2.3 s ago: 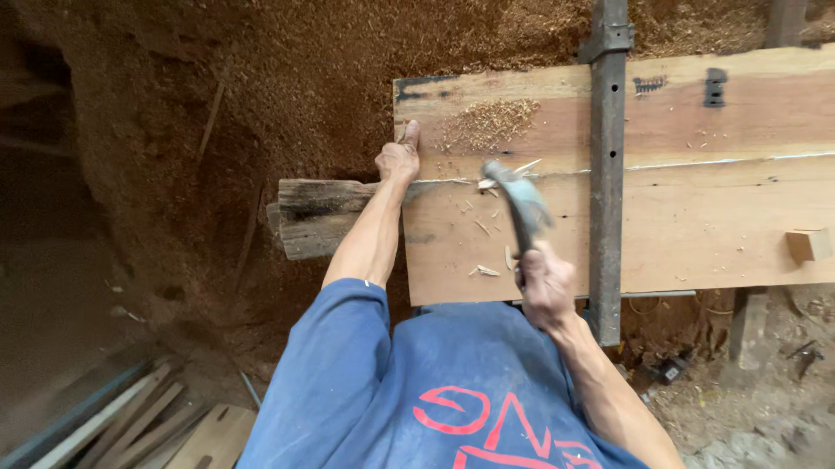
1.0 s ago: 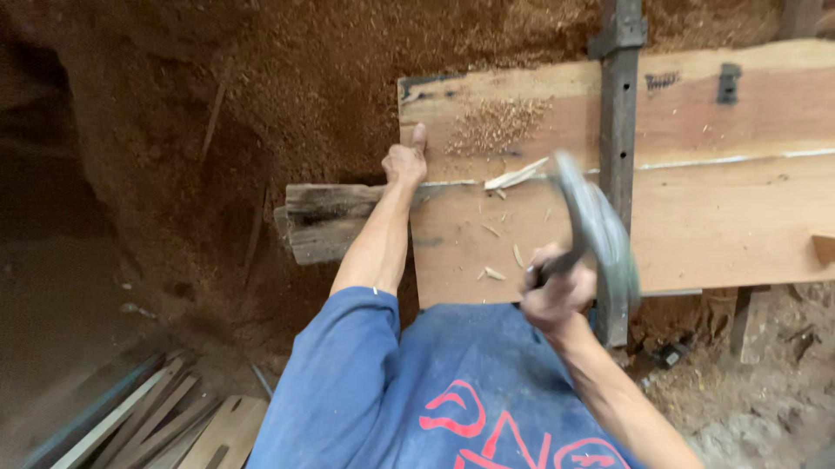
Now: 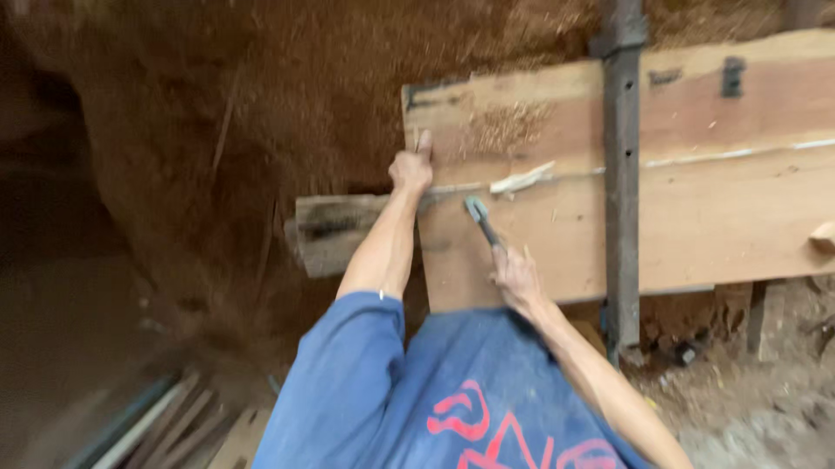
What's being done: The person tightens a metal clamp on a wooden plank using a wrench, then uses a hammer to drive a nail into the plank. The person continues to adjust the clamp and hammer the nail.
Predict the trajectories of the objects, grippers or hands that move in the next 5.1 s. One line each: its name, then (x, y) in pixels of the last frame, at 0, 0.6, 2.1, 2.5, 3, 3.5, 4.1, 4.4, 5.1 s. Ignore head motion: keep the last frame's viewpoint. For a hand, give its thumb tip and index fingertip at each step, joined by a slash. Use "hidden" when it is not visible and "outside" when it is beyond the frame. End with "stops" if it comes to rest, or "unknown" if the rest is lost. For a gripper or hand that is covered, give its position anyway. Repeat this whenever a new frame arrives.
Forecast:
claw hammer: (488, 231) (469, 228) (613, 229) stops
screw handle of the dark gray bar clamp: hidden hidden (619, 412) (629, 412) (627, 416) (660, 459) outside (718, 463) (703, 464)
left hand: (424, 141)/(413, 159) (429, 150)/(415, 177) (646, 334)/(636, 290) (650, 329)/(643, 294) (654, 322)/(644, 286) (658, 330)/(642, 289) (617, 388)/(599, 373) (608, 376)/(595, 369) (605, 379)/(595, 369)
right hand: (493, 274)/(497, 252) (488, 254)/(492, 265) (659, 365)/(651, 363) (601, 400)/(600, 390) (599, 396)/(611, 391) (623, 437)/(631, 439) (665, 448)/(667, 441) (669, 423)/(650, 430) (709, 435)/(681, 432)

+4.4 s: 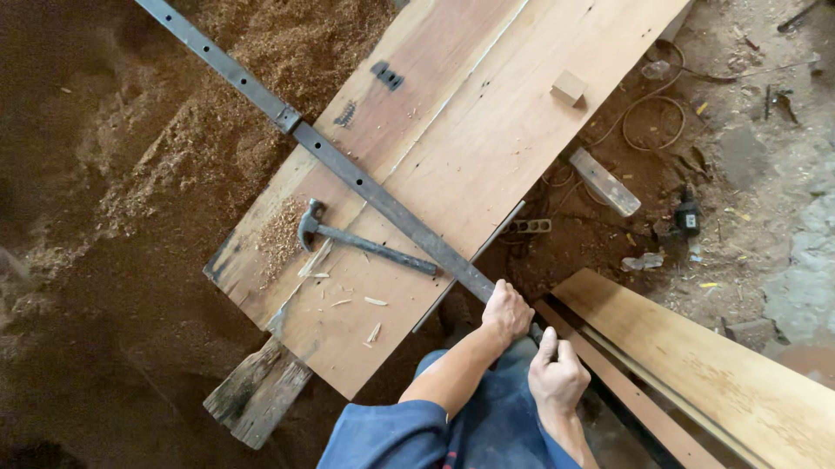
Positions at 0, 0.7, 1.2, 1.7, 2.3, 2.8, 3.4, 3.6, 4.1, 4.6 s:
screw handle of the dark gray bar clamp: (549, 347) (572, 338) (546, 336) (556, 330) (558, 308) (558, 307) (540, 321) (544, 336) stops
left hand: (523, 318)/(513, 320) (529, 320)/(520, 318) (540, 324)/(530, 327) (531, 329)/(527, 337) (528, 323)/(522, 328) (528, 321)/(523, 327) (534, 328)/(524, 298) (527, 324)/(517, 294) (581, 295)/(572, 283) (703, 132)/(679, 148)
right hand: (547, 329)/(546, 345) (580, 311)/(576, 323) (585, 302)/(578, 314) (595, 274)/(591, 287) (596, 249)/(592, 259) (591, 242)/(586, 251) (530, 271)/(526, 281) (532, 277)/(531, 267) (644, 292)/(634, 294) (727, 210)/(716, 218)

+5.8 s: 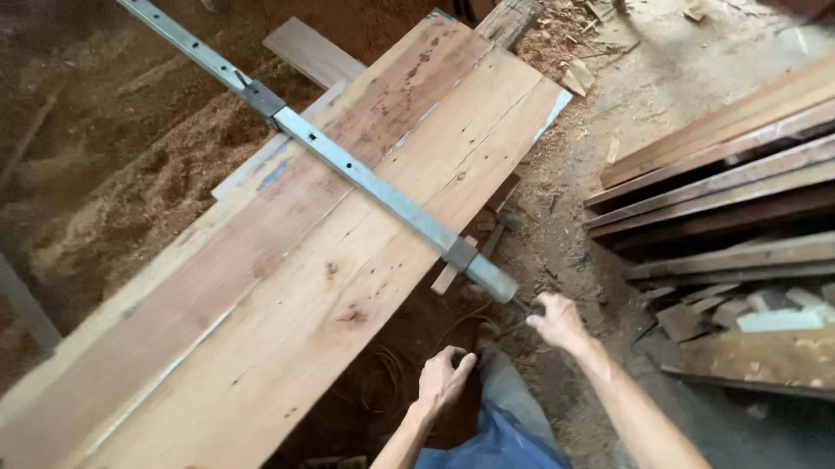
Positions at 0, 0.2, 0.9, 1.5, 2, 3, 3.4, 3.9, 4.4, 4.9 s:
screw handle of the light blue bar clamp: (538, 310) (540, 313) (527, 292) (538, 301) (527, 305) (541, 292) (554, 276) (563, 280) (543, 313) (536, 319)
left hand: (472, 356)/(462, 350) (539, 345)/(513, 322) (523, 322)/(508, 322) (538, 331)/(519, 342) (500, 323)/(498, 341) (543, 314)/(532, 305) (560, 299)/(544, 298) (547, 289)/(553, 293) (523, 289)/(534, 299) (537, 293)/(536, 286)
right hand: (530, 314)/(535, 302) (536, 316)/(538, 310) (532, 250)/(534, 255) (529, 249)/(537, 252) (519, 262)/(526, 267) (515, 276)/(526, 279) (507, 282)/(518, 288) (510, 277)/(512, 282) (545, 339)/(541, 329) (540, 336)/(538, 333)

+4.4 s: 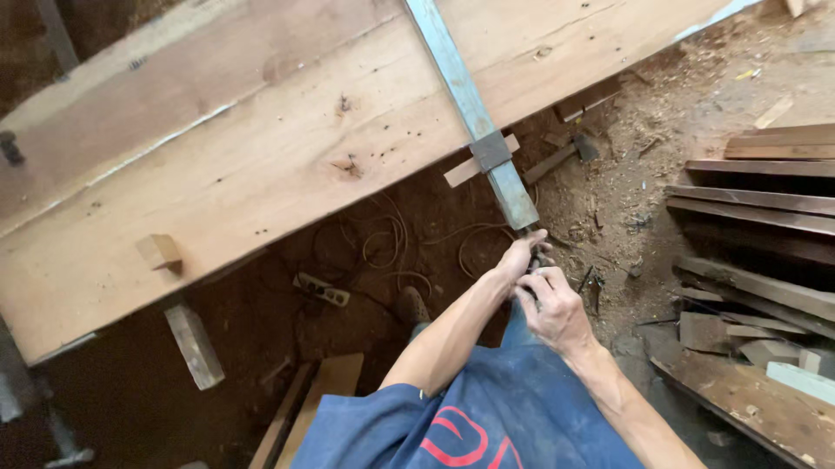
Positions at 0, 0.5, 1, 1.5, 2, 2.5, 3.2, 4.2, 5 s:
screw handle of the light blue bar clamp: (536, 267) (535, 267) (519, 233) (507, 263) (527, 249) (539, 239) (527, 247) (550, 234) (544, 230)
left hand: (545, 230)/(550, 246) (558, 241)/(562, 234) (520, 231)/(522, 242) (536, 221)/(531, 234) (551, 232)/(536, 234) (547, 238)/(541, 230) (528, 245)/(521, 232) (513, 234)/(512, 239) (510, 237)/(504, 244)
right hand: (523, 292)/(524, 280) (512, 288)/(510, 284) (506, 204)/(503, 222) (480, 257)/(485, 270) (531, 231)/(525, 251) (561, 229)/(543, 246) (608, 216)/(593, 221) (654, 196)/(643, 199) (607, 173)/(599, 189)

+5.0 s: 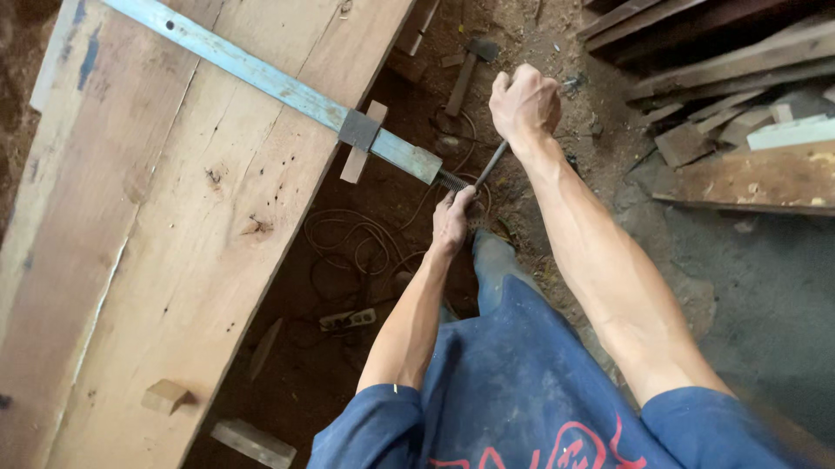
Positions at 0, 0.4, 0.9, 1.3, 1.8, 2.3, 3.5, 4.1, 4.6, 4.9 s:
screw handle of the light blue bar clamp: (492, 164) (486, 173) (488, 174) (477, 165) (476, 187) (474, 204) (467, 205) (469, 221) (399, 247) (417, 250)
left hand: (470, 191)/(472, 198) (489, 220)/(477, 217) (488, 226)/(480, 220) (478, 224)/(466, 218) (473, 237)/(460, 241) (436, 218)/(465, 225) (470, 233)/(455, 240) (460, 224)/(468, 256) (400, 209)/(416, 191) (420, 207)/(450, 171)
right hand: (506, 77)/(509, 96) (509, 60)/(510, 76) (512, 62)/(511, 74) (493, 75)/(495, 78) (482, 105)/(489, 118) (487, 121)/(495, 128) (462, 134)/(468, 145) (456, 264)/(466, 247) (372, 287)/(380, 284) (400, 272)/(396, 275)

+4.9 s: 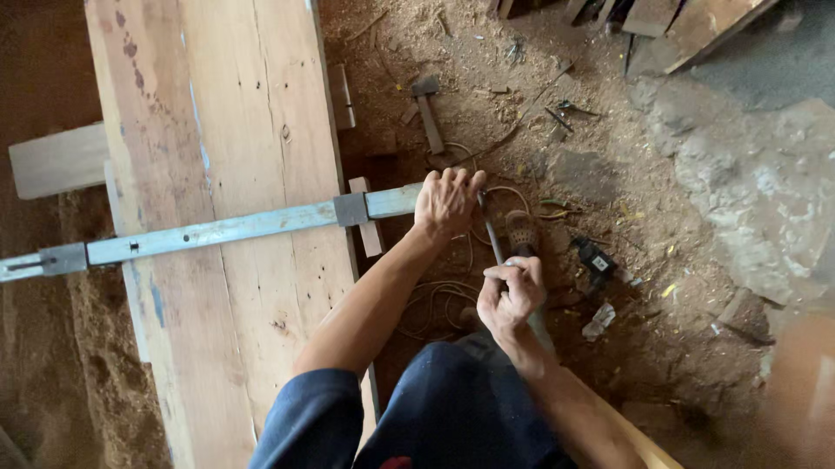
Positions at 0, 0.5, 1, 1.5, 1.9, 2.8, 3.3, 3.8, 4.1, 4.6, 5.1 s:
screw handle of the light blue bar clamp: (494, 242) (499, 233) (485, 214) (485, 230) (473, 241) (469, 195) (470, 222) (476, 190) (480, 181) (481, 171) (498, 169)
left hand: (477, 215)/(480, 169) (504, 188)/(482, 194) (498, 179)/(478, 190) (491, 199)/(480, 186) (501, 200)/(484, 198) (498, 190)/(490, 204) (515, 196)/(506, 185) (504, 187)/(493, 177) (514, 187)/(501, 179) (509, 191)/(490, 190) (487, 181)/(493, 179)
right hand: (494, 270)/(491, 274) (500, 272)/(509, 289) (498, 228)/(499, 245) (505, 245)/(508, 247) (488, 259)/(497, 250) (481, 185)/(484, 195) (489, 180)/(492, 201) (492, 133)/(490, 157) (491, 102)/(487, 125) (469, 83)/(475, 106) (499, 73)/(506, 90)

